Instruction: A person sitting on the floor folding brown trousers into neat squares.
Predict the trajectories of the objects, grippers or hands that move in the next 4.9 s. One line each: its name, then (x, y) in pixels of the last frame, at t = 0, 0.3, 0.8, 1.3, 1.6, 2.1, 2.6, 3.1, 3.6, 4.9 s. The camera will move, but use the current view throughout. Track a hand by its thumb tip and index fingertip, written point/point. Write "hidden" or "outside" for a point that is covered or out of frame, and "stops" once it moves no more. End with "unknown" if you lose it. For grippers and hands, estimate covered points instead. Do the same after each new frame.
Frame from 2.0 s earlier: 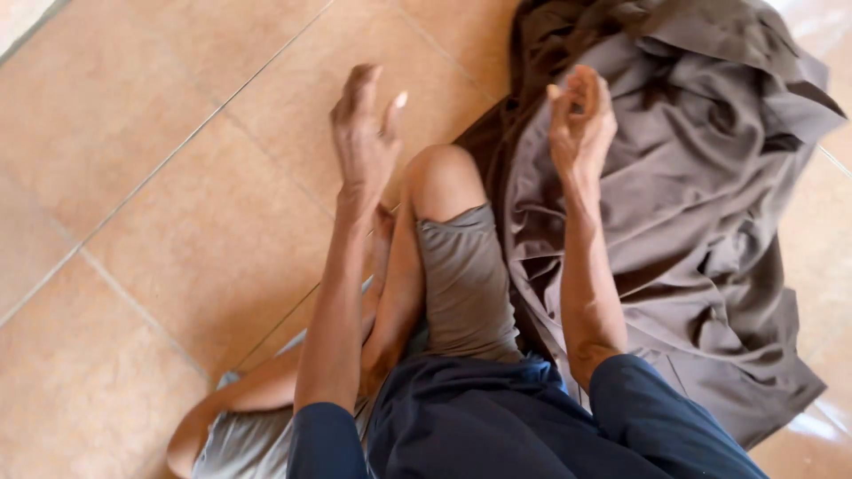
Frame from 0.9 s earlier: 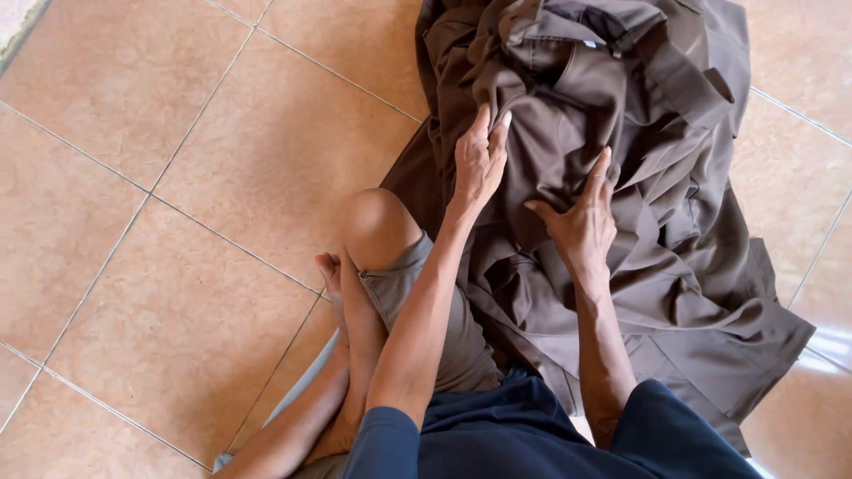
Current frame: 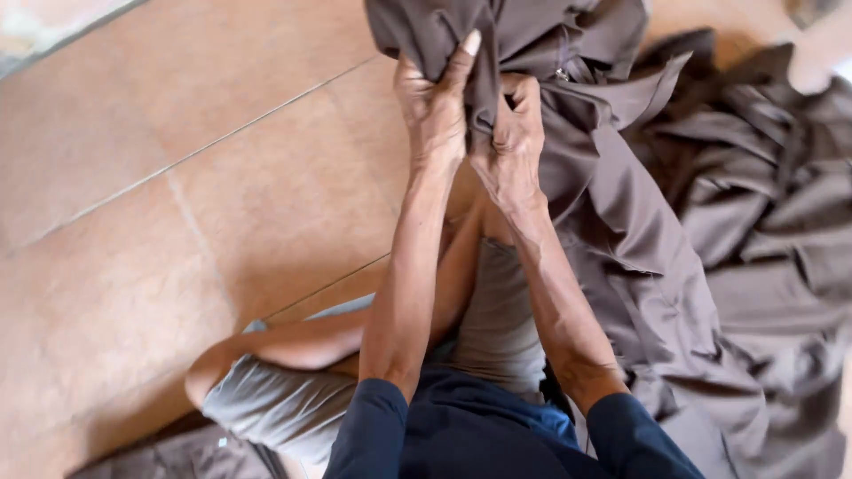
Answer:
brown trousers: (559, 113) (401, 175) (347, 212) (312, 215) (304, 227) (275, 240) (278, 242) (297, 237) (279, 251) (251, 252)
left hand: (473, 45)/(456, 29) (289, 191)/(270, 186) (290, 240)/(276, 273) (264, 241)/(245, 236) (353, 274)/(308, 246) (236, 272)/(232, 269) (245, 284)/(224, 276) (297, 235)/(293, 230) (325, 284)/(306, 273) (174, 249)/(174, 250)
right hand: (472, 114)/(474, 80) (301, 211)/(310, 216) (410, 241)/(391, 194) (268, 304)/(233, 265) (352, 260)/(330, 208) (332, 273)/(349, 268) (328, 260)/(350, 241) (339, 232)/(362, 201) (325, 219)/(316, 208) (369, 209)/(358, 184)

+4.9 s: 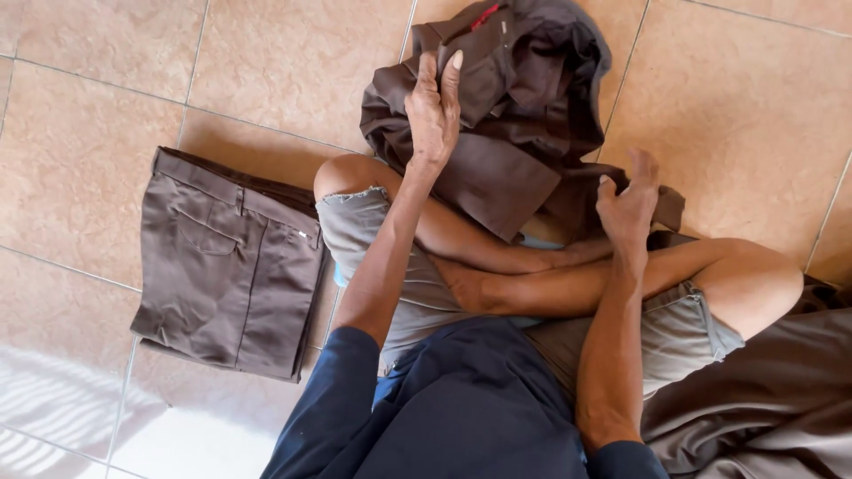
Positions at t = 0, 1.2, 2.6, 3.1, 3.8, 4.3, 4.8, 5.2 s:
brown trousers: (499, 126) (509, 149) (534, 98) (579, 115) (600, 121) (633, 94) (591, 96) (560, 100)
left hand: (458, 62)/(453, 62) (564, 127)/(548, 165) (353, 90)/(353, 96) (356, 97)/(357, 110) (402, 49)/(390, 47) (469, 31)/(451, 20) (353, 34)/(347, 45) (329, 96)/(327, 104)
right hand: (609, 180)/(628, 151) (601, 158)/(603, 147) (507, 181)/(537, 142) (573, 151)/(606, 129) (550, 159)/(551, 164) (493, 163)/(513, 184) (501, 201)/(520, 175) (582, 121)/(626, 77)

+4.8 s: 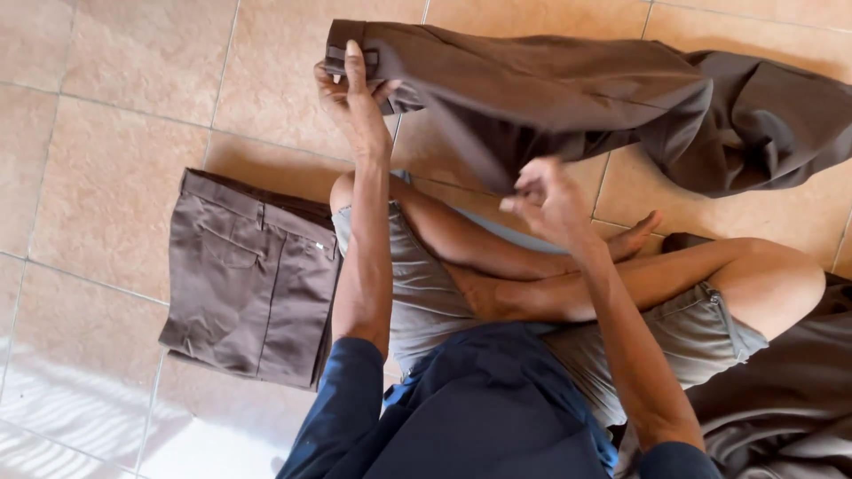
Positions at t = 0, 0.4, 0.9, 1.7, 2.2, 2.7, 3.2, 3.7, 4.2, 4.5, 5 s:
brown trousers: (592, 96) (564, 100) (571, 104) (565, 109) (570, 114) (573, 105) (576, 127) (559, 116) (546, 120) (554, 116) (543, 128)
left hand: (347, 52)/(345, 62) (332, 111)/(332, 119) (332, 112)/(331, 122) (336, 104)/(337, 113) (334, 106)/(337, 112) (328, 107)/(332, 115) (328, 103)/(329, 114) (330, 106)/(333, 114) (314, 110)/(322, 118) (302, 105)/(309, 120) (298, 110)/(306, 126)
right hand: (507, 206)/(525, 179) (590, 120)/(633, 72) (593, 161)/(597, 154) (557, 199)/(551, 183) (541, 194)/(543, 176) (618, 166)/(603, 151) (558, 230)/(549, 224) (433, 152)/(417, 122) (651, 94)/(647, 57) (584, 219)/(574, 193) (554, 224)/(553, 215)

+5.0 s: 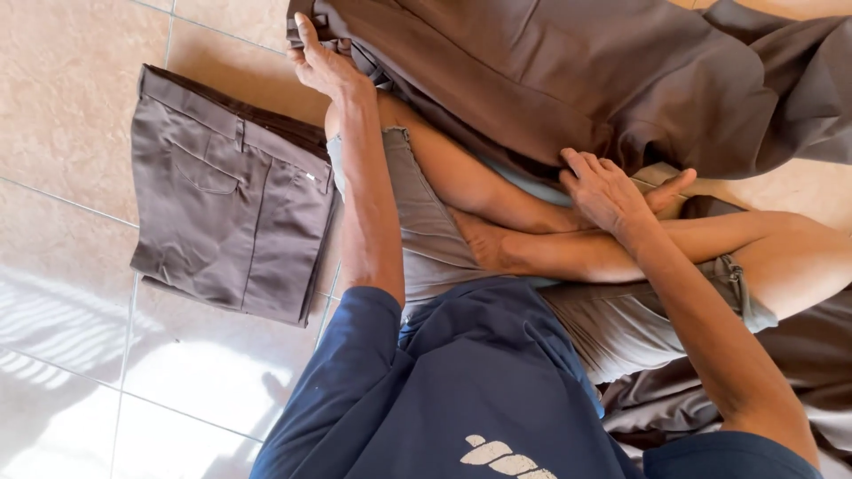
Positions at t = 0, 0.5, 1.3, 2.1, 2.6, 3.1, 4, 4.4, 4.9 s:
brown trousers: (579, 80) (599, 69) (627, 63) (548, 54) (494, 75) (520, 65) (519, 71) (527, 69) (514, 78)
left hand: (293, 21)/(301, 42) (301, 20)/(310, 36) (485, 92)/(469, 45) (458, 6)/outside (401, 39)/(400, 24) (380, 40)/(380, 34) stops
right hand: (569, 190)/(569, 180) (609, 160)/(608, 153) (637, 140)/(627, 131) (618, 102)/(633, 75) (564, 172)/(592, 145) (731, 97)/(760, 70) (584, 137)/(595, 120) (625, 116)/(639, 92) (573, 171)/(573, 156)

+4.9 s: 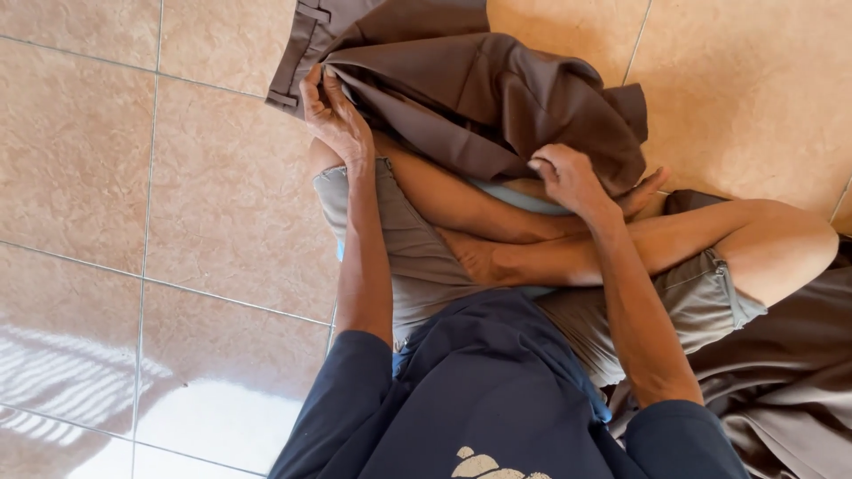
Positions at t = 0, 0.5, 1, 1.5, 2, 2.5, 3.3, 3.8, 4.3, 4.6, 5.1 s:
brown trousers: (466, 90) (465, 91) (471, 103) (514, 84) (555, 2) (493, 50) (478, 53) stops
left hand: (330, 72)/(330, 66) (330, 76)/(330, 67) (319, 75)/(318, 69) (365, 64)/(359, 49) (294, 28)/outside (431, 94)/(423, 62) (422, 88)/(406, 49) (419, 85)/(403, 48) (433, 108)/(436, 111) (431, 106)/(437, 108) (440, 118)/(435, 117)
right hand: (538, 170)/(537, 156) (598, 145)/(595, 128) (609, 175)/(606, 154) (836, 88)/(829, 55) (780, 96)/(764, 119) (608, 149)/(605, 126) (666, 76)/(684, 68) (667, 69)/(677, 78) (665, 88)/(666, 109) (671, 83)/(668, 98) (661, 96)/(673, 100)

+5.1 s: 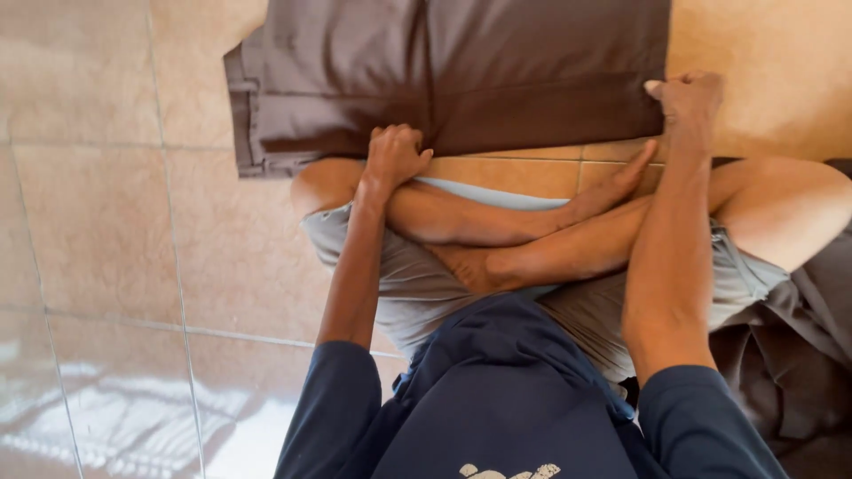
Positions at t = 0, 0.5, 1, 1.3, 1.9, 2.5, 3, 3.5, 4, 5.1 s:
brown trousers: (453, 77) (464, 83) (461, 80) (487, 88) (392, 83) (442, 71) (441, 78) (471, 68) stops
left hand: (420, 146)/(415, 146) (442, 144)/(410, 95) (452, 154)/(453, 116) (526, 172)/(523, 130) (400, 102)/(399, 107) (542, 94)/(519, 100) (447, 120)/(430, 120) (488, 108)/(472, 110) (411, 138)/(387, 145) (392, 129)/(363, 149)
right hand: (654, 88)/(668, 91) (629, 92)/(645, 60) (657, 100)/(672, 96) (759, 51)/(775, 53) (506, 56)/(524, 53) (679, 73)/(721, 60) (645, 69)/(660, 82) (678, 73)/(696, 84) (652, 80)/(699, 57) (673, 73)/(693, 78)

